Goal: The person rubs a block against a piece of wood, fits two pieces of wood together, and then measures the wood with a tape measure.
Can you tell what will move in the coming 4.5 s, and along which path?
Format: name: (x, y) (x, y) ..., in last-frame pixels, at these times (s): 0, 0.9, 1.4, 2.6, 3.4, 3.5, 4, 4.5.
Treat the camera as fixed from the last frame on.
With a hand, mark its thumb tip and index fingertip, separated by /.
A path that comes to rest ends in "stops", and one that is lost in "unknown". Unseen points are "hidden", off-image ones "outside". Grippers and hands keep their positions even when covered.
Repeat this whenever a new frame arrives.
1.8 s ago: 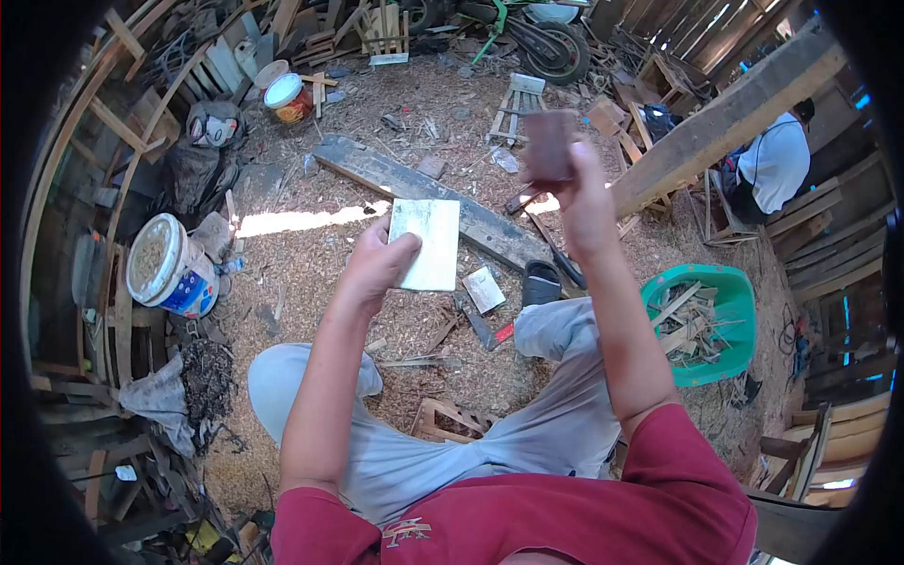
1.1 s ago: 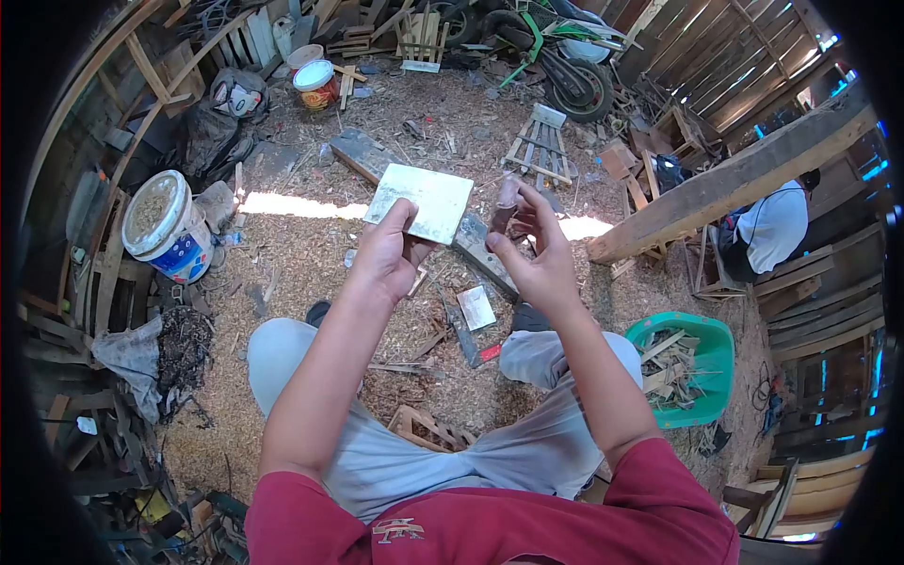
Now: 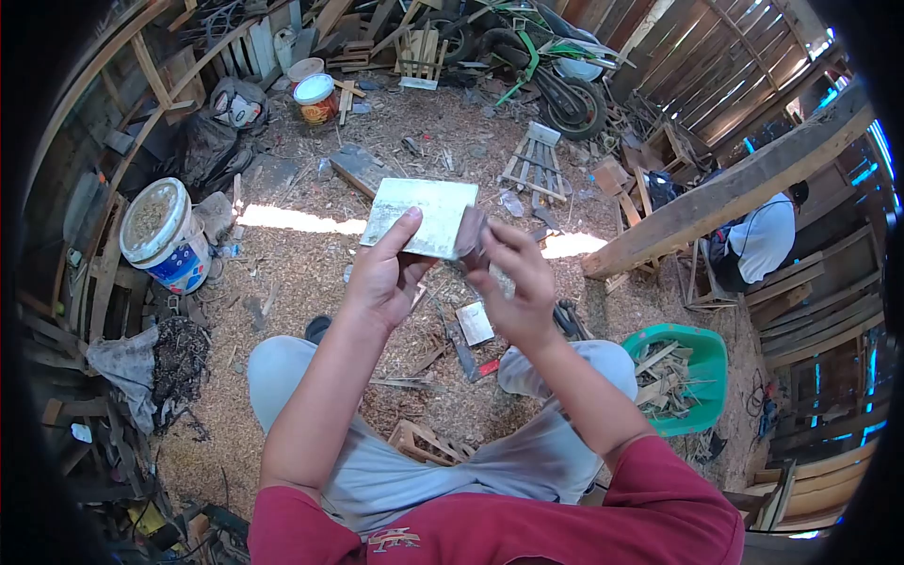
pale square wooden board: (420, 218) (440, 229) (433, 231) (407, 223) (376, 210) (379, 210) (404, 223) (412, 228)
reddish-brown sanding block: (470, 236) (520, 192) (513, 212) (466, 254) (519, 219) (515, 218) (515, 229) (508, 235)
left hand: (416, 210)/(421, 204) (436, 225)/(438, 211) (433, 228)/(432, 210) (397, 210)/(407, 201) (371, 205)/(372, 194) (374, 206)/(375, 196) (400, 218)/(400, 204) (412, 224)/(411, 207)
right hand: (473, 270)/(482, 234) (502, 233)/(525, 194) (492, 253)/(513, 211) (471, 282)/(479, 249) (549, 214)/(511, 201) (540, 215)/(510, 203) (514, 235)/(533, 205) (487, 244)/(518, 212)

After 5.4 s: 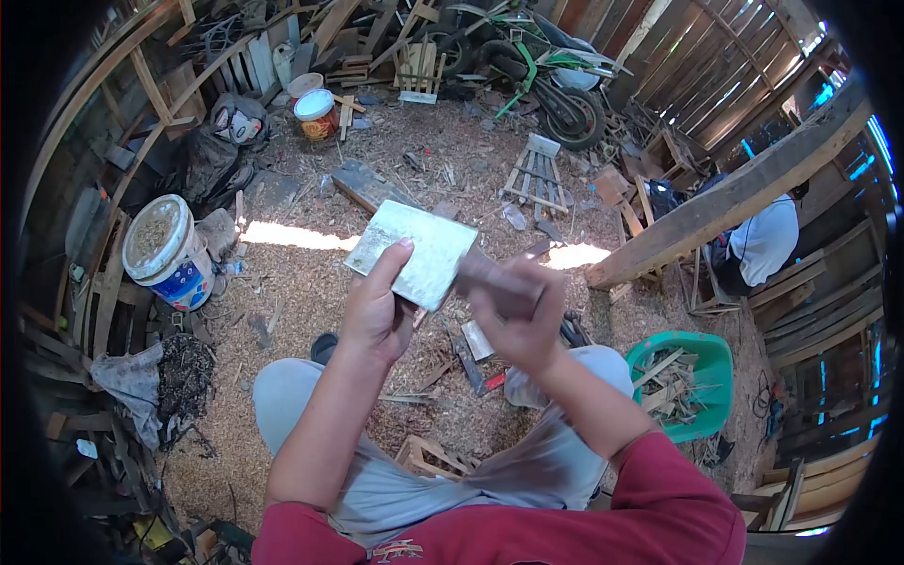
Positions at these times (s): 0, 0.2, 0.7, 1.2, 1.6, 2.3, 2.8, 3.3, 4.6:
pale square wooden board: (412, 253) (416, 253) (420, 234) (391, 247) (406, 242) (390, 233) (374, 238) (366, 236) (396, 241)
reddish-brown sanding block: (500, 284) (516, 258) (507, 259) (479, 285) (469, 273) (453, 249) (412, 296) (447, 252) (422, 289)
left hand: (405, 240)/(416, 228) (406, 242)/(418, 231) (407, 230)/(419, 219) (355, 207)/(388, 210) (373, 213)/(411, 211) (355, 211)/(351, 228) (342, 215)/(336, 227) (336, 211)/(326, 221) (365, 226)/(389, 223)
right hand: (478, 290)/(513, 261) (487, 268)/(525, 238) (482, 270)/(520, 238) (458, 295)/(489, 257) (449, 285)/(481, 253) (426, 262)/(446, 237) (404, 299)/(408, 279) (421, 264)/(436, 237) (413, 293)/(420, 270)

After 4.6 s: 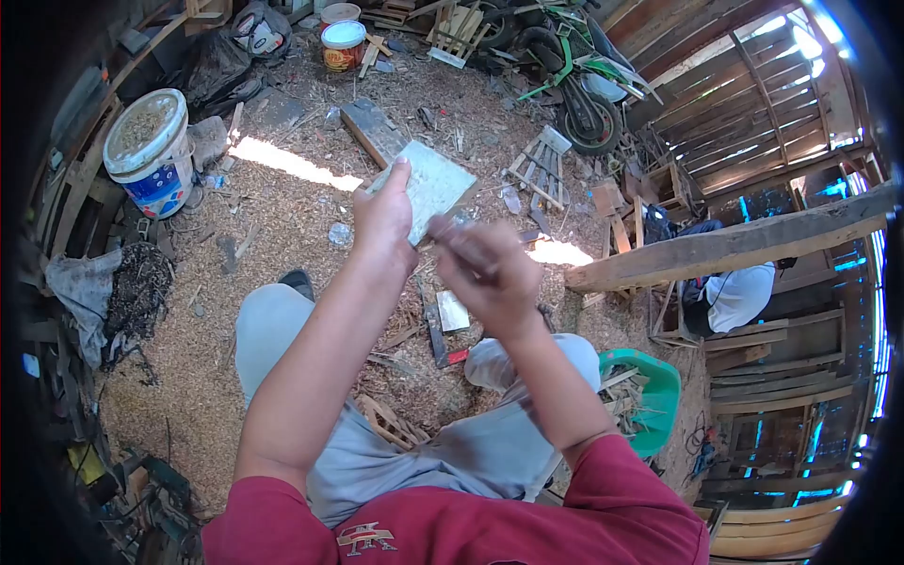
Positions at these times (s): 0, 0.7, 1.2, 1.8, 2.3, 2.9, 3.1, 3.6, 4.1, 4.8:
pale square wooden board: (422, 189) (420, 196) (432, 201) (437, 204) (434, 205) (431, 205) (433, 203) (429, 202) (432, 199) (436, 206)
reddish-brown sanding block: (463, 247) (508, 219) (487, 248) (512, 230) (467, 264) (464, 264) (483, 252) (507, 232) (510, 233) (480, 260)
left hand: (396, 164)/(418, 169) (398, 165)/(424, 170) (411, 171)/(433, 178) (420, 173)/(439, 180) (416, 172)/(438, 178) (413, 171)/(434, 178) (413, 170)/(432, 179) (409, 170)/(428, 177) (411, 169)/(429, 176) (425, 170)/(430, 180)
right hand: (448, 248)/(472, 226) (473, 226)/(496, 203) (469, 249)/(491, 230) (480, 235)/(509, 213) (454, 268)/(473, 246) (456, 264)/(476, 243) (460, 254)/(481, 237) (466, 247)/(483, 223) (478, 237)/(504, 215) (461, 262)/(481, 240)

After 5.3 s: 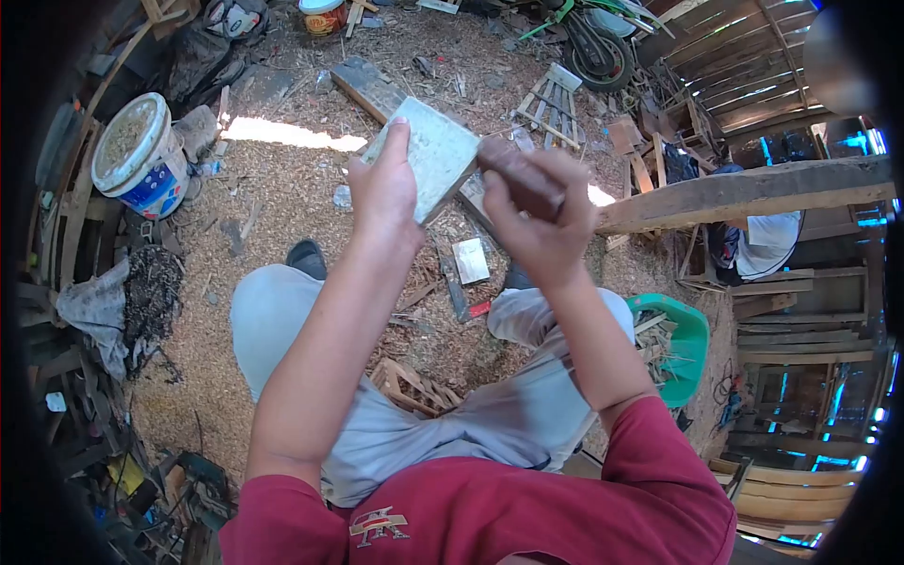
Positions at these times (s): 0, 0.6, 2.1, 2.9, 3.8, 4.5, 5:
reddish-brown sanding block: (521, 178) (509, 188) (502, 205) (520, 187) (506, 191) (500, 169) (499, 155)
left hand: (399, 122)/(422, 127) (394, 118)/(420, 122) (396, 108)/(373, 121) (387, 113)/(393, 123) (395, 111)/(375, 122) (413, 103)/(377, 123) (400, 107)/(386, 128)
right hand: (478, 191)/(511, 169) (475, 191)/(505, 163) (474, 206)/(501, 185) (538, 180)/(520, 159) (513, 199)/(529, 146) (486, 175)/(516, 137) (481, 155)/(497, 129)

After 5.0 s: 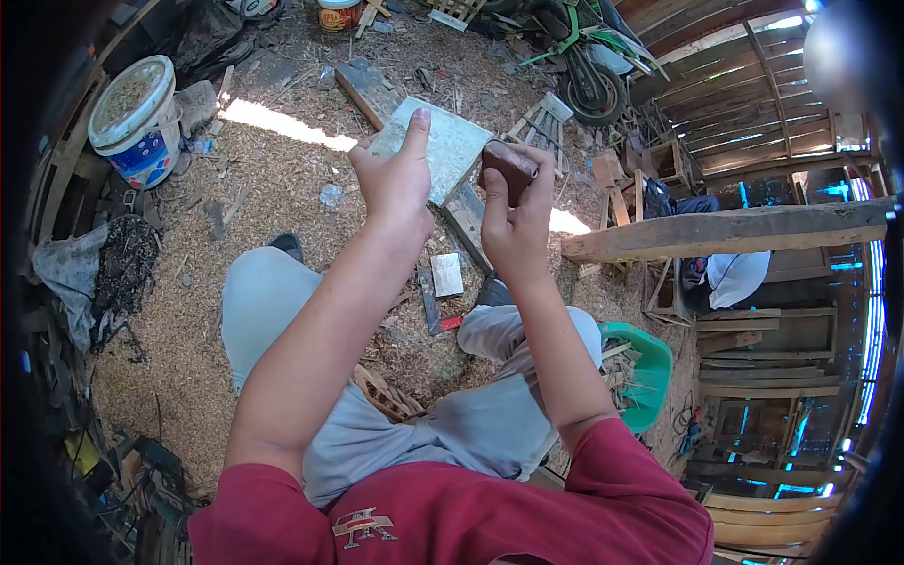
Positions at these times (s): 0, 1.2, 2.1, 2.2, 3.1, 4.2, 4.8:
pale square wooden board: (429, 150) (412, 149) (411, 148) (409, 146) (406, 149) (407, 143) (405, 140)
reddish-brown sanding block: (507, 172) (498, 167) (491, 173) (438, 219) (449, 212) stops
left hand: (420, 114)/(399, 132) (407, 110)/(374, 128) (411, 109)/(377, 124) (406, 105)/(375, 119) (410, 109)/(371, 121) (409, 96)/(355, 100) (402, 97)/(353, 101)
right hand: (491, 170)/(508, 149) (471, 185)/(483, 160) (465, 193)/(470, 171) (436, 214)/(435, 195) (453, 201)/(458, 183) (438, 220)/(456, 200) (442, 208)/(460, 186)

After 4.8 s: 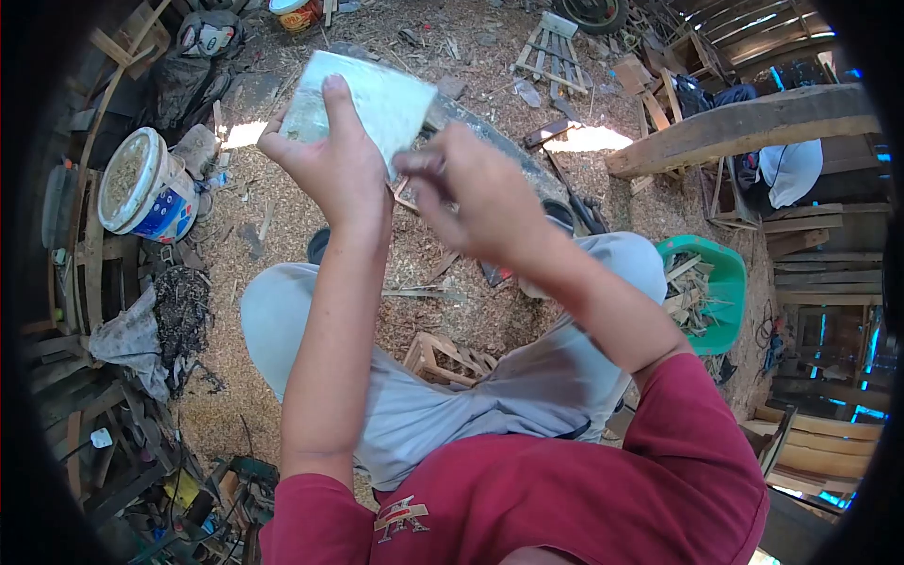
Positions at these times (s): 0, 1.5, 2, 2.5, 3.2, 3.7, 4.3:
pale square wooden board: (360, 112) (395, 127) stops
reddish-brown sanding block: (421, 165) (475, 104) (435, 155) (425, 177) (457, 127) (424, 178) (441, 156)
left hand: (333, 73)/(295, 97) (373, 97)/(393, 104) (369, 89)/(391, 96) (371, 90)/(381, 98) (373, 87)/(376, 96) (378, 96)/(396, 103) (371, 97)/(392, 101)
right hand: (418, 167)/(427, 138) (462, 119)/(473, 93) (431, 172)/(426, 157) (421, 178)/(420, 165) (443, 145)/(451, 125) (435, 165)/(427, 152) (438, 167)/(434, 152)

